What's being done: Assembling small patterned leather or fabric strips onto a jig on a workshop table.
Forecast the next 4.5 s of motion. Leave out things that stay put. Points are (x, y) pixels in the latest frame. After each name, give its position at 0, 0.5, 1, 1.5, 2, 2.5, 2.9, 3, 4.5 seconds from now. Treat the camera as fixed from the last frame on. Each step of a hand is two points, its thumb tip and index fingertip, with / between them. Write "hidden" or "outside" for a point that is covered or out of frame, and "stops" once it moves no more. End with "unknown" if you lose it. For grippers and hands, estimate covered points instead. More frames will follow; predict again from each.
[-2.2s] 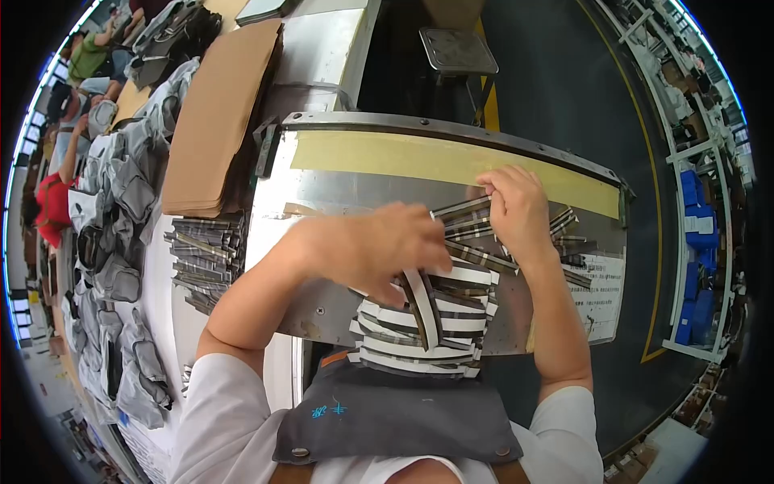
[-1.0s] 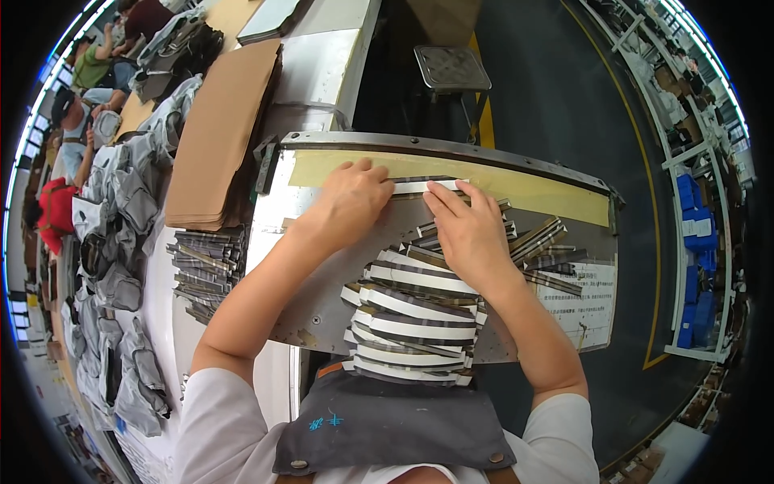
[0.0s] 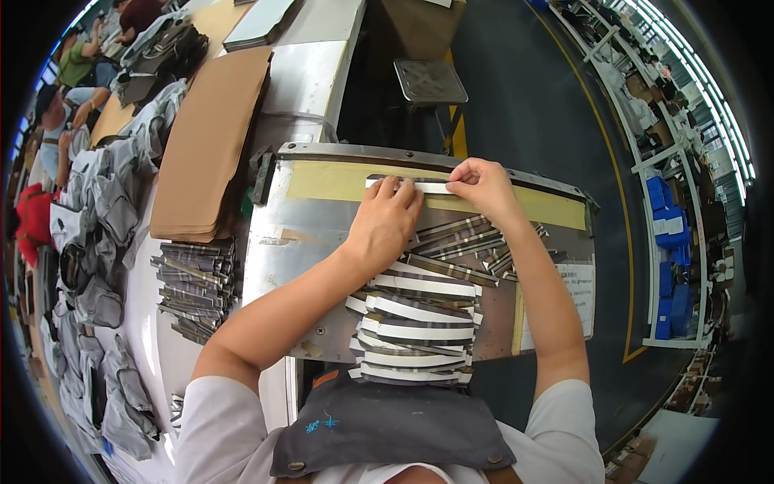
bunch of folded plaid strips: (484, 248) (484, 248) (484, 248) (484, 248) (484, 248) (484, 248) (484, 248) (484, 248) (477, 187)
left hand: (404, 216)/(417, 192) (431, 221)/(415, 179) (432, 227)/(415, 186) (425, 228)/(415, 186) (399, 224)/(411, 201) (417, 217)/(413, 184) (417, 221)/(415, 192) (414, 217)/(413, 189) (439, 201)/(442, 186)
right hand: (444, 190)/(448, 183) (435, 214)/(436, 186) (433, 219)/(430, 189) (438, 227)/(433, 196) (438, 227)/(427, 197) (433, 221)/(429, 191) (435, 222)/(429, 189) (436, 219)/(428, 188) (528, 237)/(531, 229)

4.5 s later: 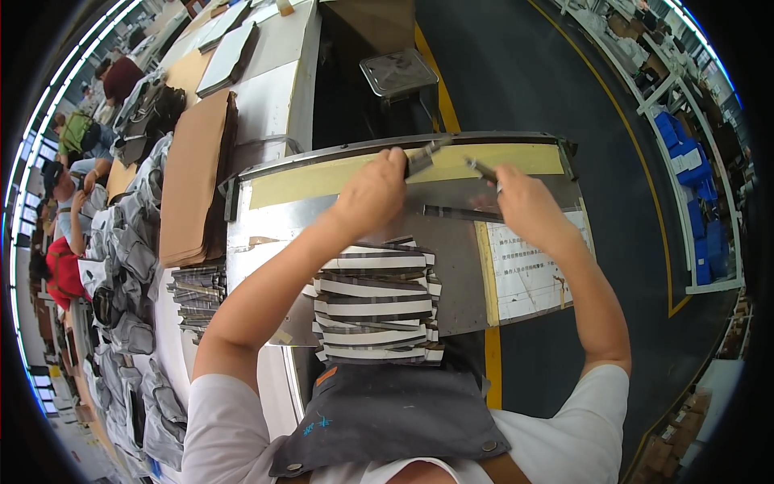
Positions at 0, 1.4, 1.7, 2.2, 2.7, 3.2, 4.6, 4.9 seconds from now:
bunch of folded plaid strips: (423, 159) (230, 250) (205, 328) (205, 326) (205, 326) (205, 326) hidden hidden
white-backed plaid strip: hidden hidden hidden hidden (366, 259) (392, 264) (382, 163) (379, 163)
left hand: (392, 183)/(392, 168) (260, 232)/(260, 227) (211, 311)/(208, 312) (205, 339)/(208, 335) (367, 323)/(338, 269) (365, 319)/(345, 280) (389, 206)/(379, 174) (393, 208)/(380, 172)
right hand: (497, 197)/(497, 188) (232, 222)/(241, 235) (251, 231)/(248, 229) (405, 284)/(383, 247) (379, 289)/(362, 268) (367, 250)/(371, 249) (404, 195)/(397, 165) (401, 200)/(391, 171)

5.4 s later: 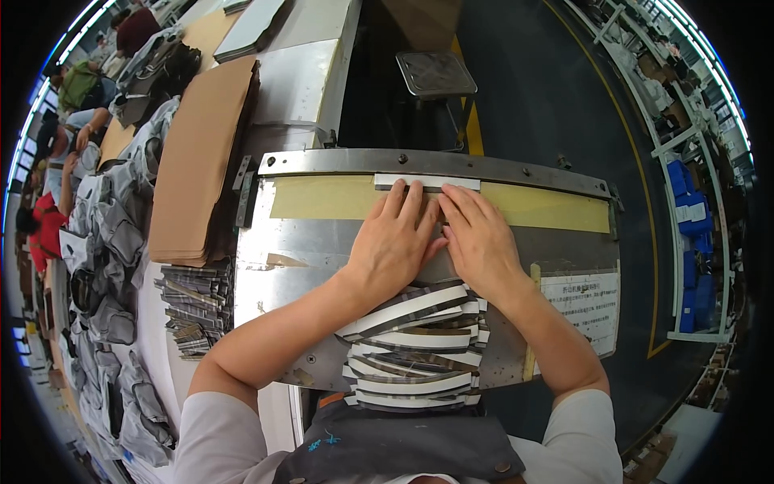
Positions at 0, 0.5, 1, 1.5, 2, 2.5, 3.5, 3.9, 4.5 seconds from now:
white-backed plaid strip: hidden hidden hidden hidden hidden (426, 251) (421, 181) (419, 182) (415, 198)
left hand: (438, 238)/(431, 197) (438, 241)/(433, 202) (420, 237)/(421, 211) (436, 239)/(431, 197) (444, 289)/(437, 258) (443, 251)/(432, 255) (434, 240)/(420, 189) (437, 241)/(426, 193) (439, 258)/(434, 225)
right hand: (448, 231)/(444, 197) (454, 231)/(448, 199) (458, 235)/(448, 203) (453, 235)/(446, 200) (454, 234)/(437, 204) (436, 260)/(432, 224) (447, 228)/(441, 195) (447, 231)/(443, 197) (464, 230)/(448, 199)

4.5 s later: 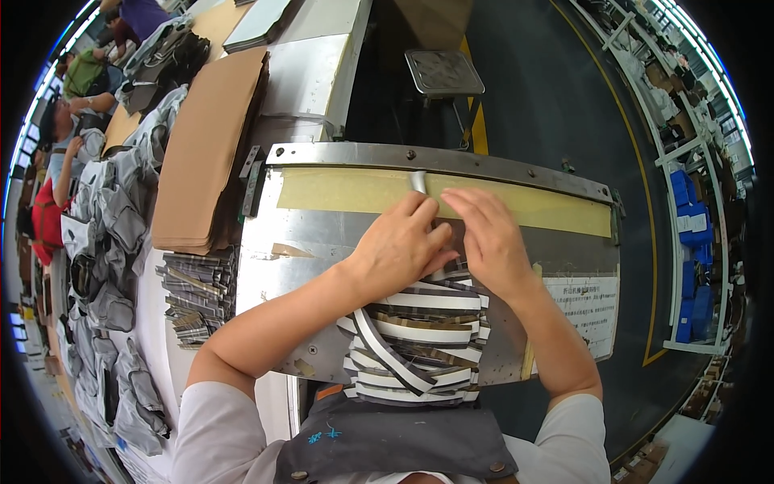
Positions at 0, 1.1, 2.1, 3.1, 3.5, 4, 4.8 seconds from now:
white-backed plaid strip: (422, 194) (421, 182) (442, 229) hidden hidden hidden hidden
white-backed plaid strip: (387, 352) (387, 352) (397, 373) (418, 176) (419, 176) (419, 184) (427, 175)
left hand: (443, 253)/(439, 221) (432, 230)/(427, 197) (384, 374)/(392, 364) (428, 222)/(428, 191) (433, 226)/(428, 186) (433, 234)/(427, 194) (437, 230)/(432, 185)
right hand: (469, 227)/(454, 196) (450, 230)/(440, 192) (469, 223)/(453, 217) (445, 225)/(442, 192) (446, 228)/(441, 192) (445, 233)/(441, 198) (450, 226)/(445, 192)

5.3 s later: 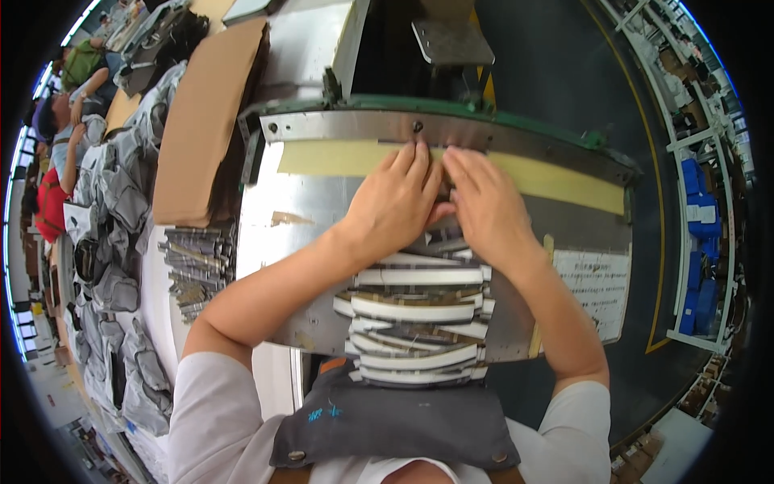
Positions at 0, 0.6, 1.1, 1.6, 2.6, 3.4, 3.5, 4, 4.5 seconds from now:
white-backed plaid strip: (429, 145) (485, 200) hidden hidden hidden hidden hidden hidden hidden
white-backed plaid strip: hidden hidden (409, 194) (432, 141) (431, 149) (426, 143) (426, 140) (429, 140) (432, 146)
left hand: (445, 207)/(437, 156) (429, 324)/(438, 308) (430, 189)/(418, 179) (435, 194)/(433, 157) (440, 204)/(432, 158) (430, 196)/(438, 161) (436, 198)/(438, 157) (440, 200)/(436, 160) (430, 216)/(437, 184)
right hand: (455, 198)/(448, 159) (476, 269)/(458, 241) (452, 198)/(458, 166) (457, 181)/(455, 155) (461, 201)/(454, 171) (457, 197)/(451, 158) (457, 194)/(452, 156) (455, 197)/(449, 160) (456, 193)/(440, 159)

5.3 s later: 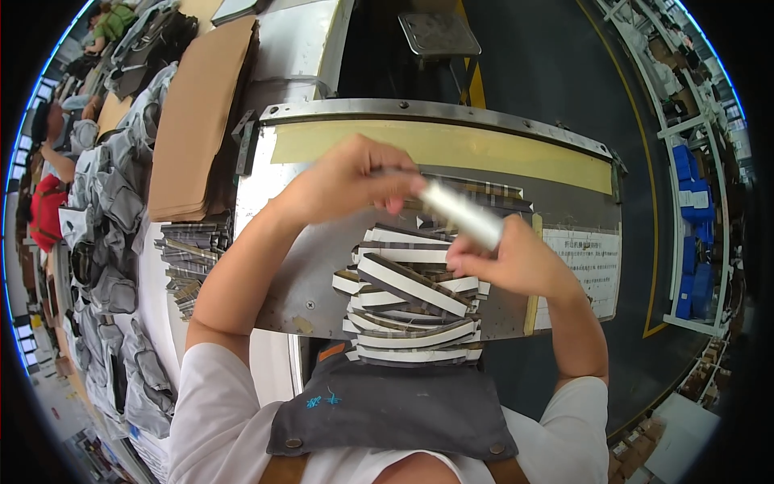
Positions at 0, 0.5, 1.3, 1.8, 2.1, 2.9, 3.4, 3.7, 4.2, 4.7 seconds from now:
white-backed plaid strip: (457, 211) (416, 130) (416, 135) (416, 140) (429, 150) (418, 129) (417, 137) (449, 173) (485, 187) hidden
white-backed plaid strip: (414, 284) (414, 284) (414, 284) (414, 284) (414, 284) (414, 284) (414, 284) (414, 284) (426, 285) (439, 147)
left hand: (423, 197)/(417, 192) (423, 179)/(424, 151) (429, 182)/(425, 147) (427, 185)/(418, 152) (436, 204)/(429, 190) (431, 189)/(427, 147) (428, 194)/(423, 156) (416, 194)/(420, 171) (406, 301)/(410, 290) (417, 151)/(425, 127)
right hand: (450, 263)/(449, 251) (444, 174)/(443, 142) (444, 181)/(442, 148) (448, 185)/(445, 157) (447, 188)/(434, 161) (444, 180)/(442, 148) (443, 184)/(435, 150) (483, 177)/(473, 157) (439, 306)/(436, 279) (460, 163)/(462, 163)

